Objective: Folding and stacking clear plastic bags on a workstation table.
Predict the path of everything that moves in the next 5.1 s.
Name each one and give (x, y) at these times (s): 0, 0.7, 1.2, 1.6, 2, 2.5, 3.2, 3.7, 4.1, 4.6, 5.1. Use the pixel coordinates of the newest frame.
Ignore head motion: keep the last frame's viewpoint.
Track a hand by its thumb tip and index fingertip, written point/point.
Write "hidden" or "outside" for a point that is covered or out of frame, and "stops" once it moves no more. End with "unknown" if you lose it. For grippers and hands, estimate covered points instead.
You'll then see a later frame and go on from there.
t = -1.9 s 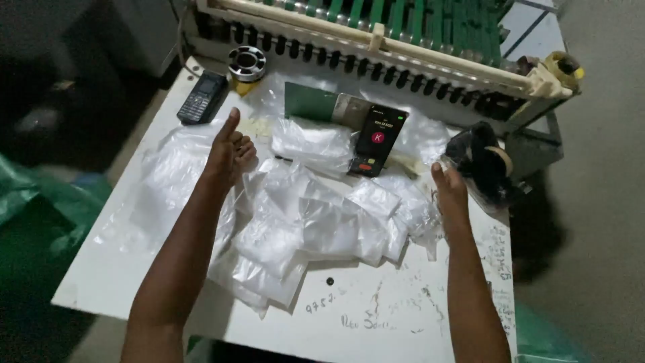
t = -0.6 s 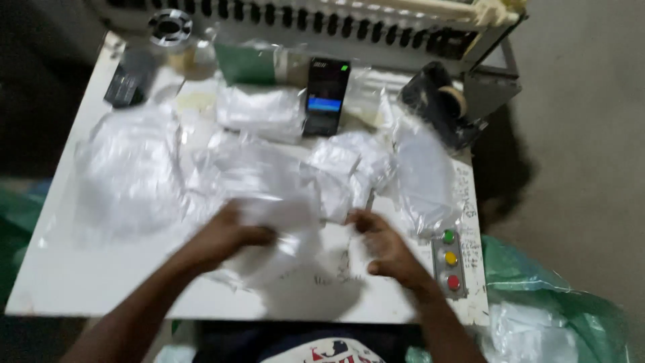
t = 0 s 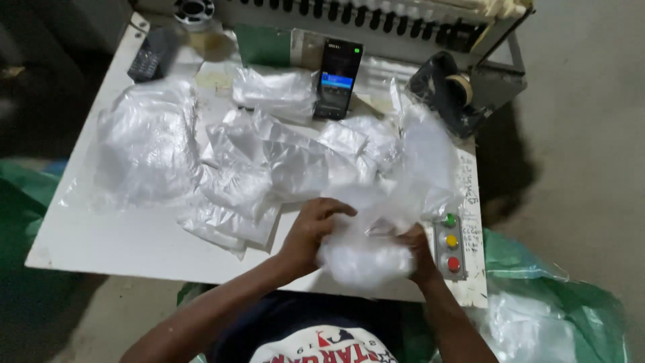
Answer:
bundle of clear plastic bags: (369, 242) (332, 224) (341, 245) (361, 234) (338, 262) (446, 241) (408, 259) (377, 261) (378, 239) (377, 212) (326, 246)
single clear plastic bag: hidden hidden hidden hidden (120, 188) (357, 242) (349, 239) (354, 265) (365, 240) (377, 215) (326, 246)
left hand: (347, 238)/(337, 236) (308, 224)/(284, 199) (314, 234)/(311, 212) (118, 176)/(103, 180) (95, 186)/(93, 189) (337, 234)/(336, 247) (341, 237)/(339, 242) (339, 246)/(331, 255) (344, 242)/(348, 232) (376, 261)/(377, 256) (337, 256)/(350, 237)
right hand: (375, 247)/(373, 235) (340, 252)/(343, 218) (345, 254)/(347, 243) (363, 239)/(371, 217) (342, 265)/(340, 243) (440, 242)/(457, 231) (411, 264)/(422, 238) (367, 284)/(389, 252) (378, 249)/(383, 230) (391, 243)/(385, 239) (354, 238)/(338, 241)

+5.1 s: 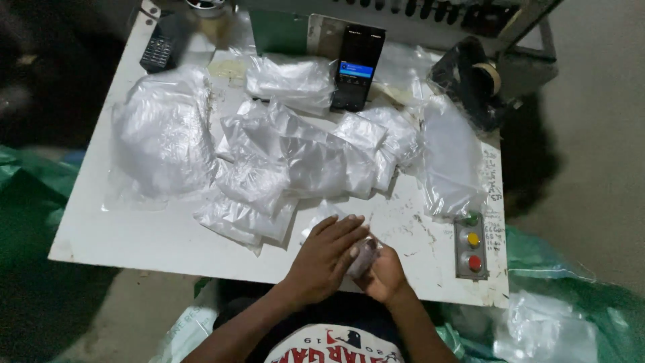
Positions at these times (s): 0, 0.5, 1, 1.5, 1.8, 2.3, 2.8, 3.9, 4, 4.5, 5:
bundle of clear plastic bags: (343, 237) (356, 243) (353, 239) (348, 247) (349, 261) (342, 268) (316, 224) (340, 222) (345, 229) (348, 251) (249, 169)
single clear plastic bag: (343, 237) (356, 243) (353, 240) (348, 246) (349, 261) (342, 267) (319, 221) (340, 222) (345, 230) (349, 251) hidden
left hand: (356, 248)/(369, 228) (350, 237)/(355, 211) (367, 278)/(377, 258) (324, 226)/(323, 220) (343, 241)/(344, 226) (337, 245)/(332, 238) (315, 231)/(316, 227) (353, 245)/(350, 238) (363, 251)/(363, 247) (350, 233)/(351, 239) (241, 189)/(213, 167)
right hand: (371, 229)/(354, 231) (345, 212)/(349, 180) (408, 193)/(394, 183) (379, 248)/(386, 224) (355, 232)/(353, 230) (352, 242)/(358, 249) (540, 91)/(529, 93) (507, 140)/(506, 142) (448, 183)/(443, 165) (352, 234)/(352, 213) (440, 156)/(488, 138)

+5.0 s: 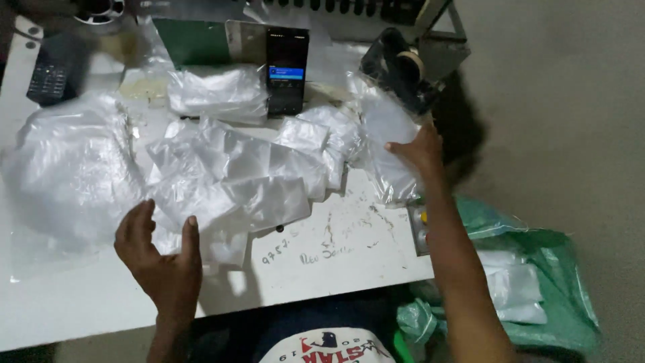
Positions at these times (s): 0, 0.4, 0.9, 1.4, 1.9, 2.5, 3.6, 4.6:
bundle of clear plastic bags: (390, 141) (383, 145) (359, 251) (342, 252) (330, 221) (343, 239) (460, 235) (379, 256)
single clear plastic bag: hidden hidden hidden hidden hidden hidden (357, 246) (363, 261)
left hand: (188, 220)/(150, 203) (222, 231)/(205, 217) (383, 233)/(356, 234) (323, 258)/(330, 252) (315, 217)/(288, 196) (301, 242)/(287, 212) (338, 226)/(349, 233) (344, 244)/(334, 253)
right hand: (385, 146)/(425, 122) (380, 146)/(393, 138) (372, 234)/(369, 225) (349, 268)/(342, 250) (341, 246)/(337, 219) (340, 243)/(344, 232) (457, 243)/(470, 242) (383, 252)/(386, 242)

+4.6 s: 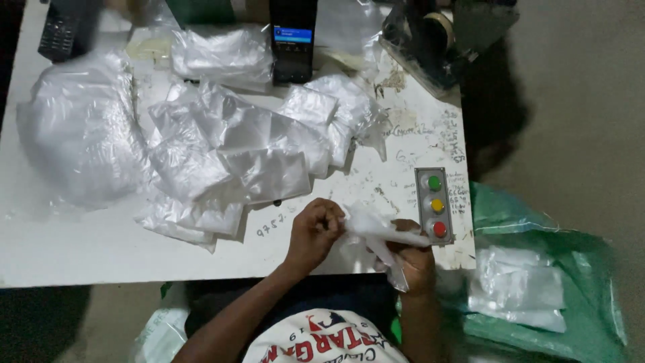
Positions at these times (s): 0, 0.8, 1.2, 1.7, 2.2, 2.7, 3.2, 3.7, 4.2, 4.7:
bundle of clear plastic bags: (381, 237) (364, 186) (365, 190) (348, 220) (349, 210) (370, 209) (322, 247) (323, 258) (295, 227) (279, 204)
single clear plastic bag: (363, 240) (364, 189) (365, 192) (351, 220) (364, 211) (370, 209) (321, 247) (323, 258) (295, 227) (279, 204)
crumpled clear plastic bag: hidden hidden hidden (422, 169) (401, 165) stops
left hand: (345, 221)/(332, 229) (390, 228)/(388, 224) (382, 249)/(384, 241) (338, 243)/(342, 211) (333, 232)/(335, 194) (344, 215)/(348, 216) (321, 224)/(318, 208) (313, 232)/(314, 226) (279, 223)/(275, 233) (272, 221)/(270, 218)
right hand: (387, 233)/(391, 223) (390, 214)/(388, 207) (389, 201)/(381, 222) (414, 167)/(441, 143) (323, 199)/(335, 163) (377, 237)/(389, 207) (329, 217)/(328, 217) (328, 231)/(336, 227) (431, 111)/(422, 115) (490, 28)/(488, 43)

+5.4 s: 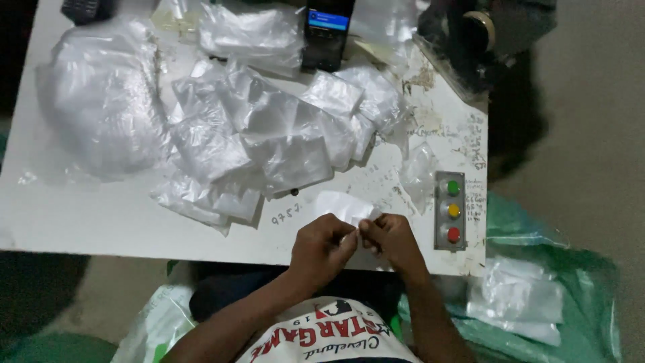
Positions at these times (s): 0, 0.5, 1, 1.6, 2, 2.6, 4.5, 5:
bundle of clear plastic bags: (347, 215) (339, 143) (268, 133) stops
bundle of clear plastic bags: hidden hidden hidden hidden hidden hidden (181, 235) (329, 242)
single clear plastic bag: (347, 215) (338, 143) hidden hidden hidden hidden hidden hidden
crumpled clear plastic bag: (418, 173) (418, 173) (417, 172) (299, 193) (304, 194) (304, 194) (304, 194) hidden
left hand: (357, 232)/(351, 234) (284, 217)/(284, 204) (307, 235)/(303, 227) (310, 239)/(313, 209) (290, 233)/(278, 212) outside/(152, 26) (145, 241)/(137, 237) (334, 211)/(331, 200)
right hand: (357, 217)/(366, 235) (346, 166)/(346, 144) (397, 193)/(425, 169) (314, 207)/(305, 179) (435, 130)/(436, 117) (414, 126)/(422, 118) (321, 236)/(346, 189) (359, 217)/(352, 232)

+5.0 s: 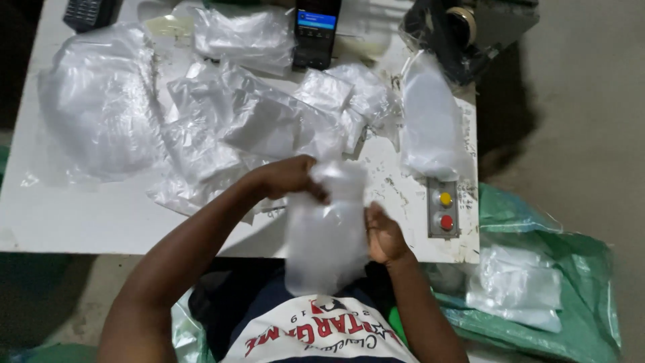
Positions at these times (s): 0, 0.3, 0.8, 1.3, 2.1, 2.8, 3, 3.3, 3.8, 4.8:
bundle of clear plastic bags: (326, 230) (362, 222) (394, 143) (361, 191) (353, 197) (355, 209) (364, 216) (480, 222) (396, 223) (369, 222)
single clear plastic bag: hidden hidden hidden hidden hidden (88, 157) (199, 179) (366, 206) (346, 202) (359, 230)
left hand: (329, 198)/(326, 189) (325, 171)/(328, 172) (370, 173)/(365, 156) (346, 192)/(331, 202) (340, 193)/(336, 188) (50, 159)/(46, 164) (179, 184)/(181, 175) (338, 188)/(340, 196) (336, 198)/(334, 203) (345, 203)/(358, 191)
right hand: (354, 204)/(348, 219) (368, 207)/(368, 200) (399, 162)/(396, 163) (372, 229)/(408, 188) (359, 206)/(364, 187) (357, 218)/(360, 196) (369, 217)/(376, 201) (464, 229)/(492, 227) (402, 230)/(408, 206) (389, 244)/(373, 214)

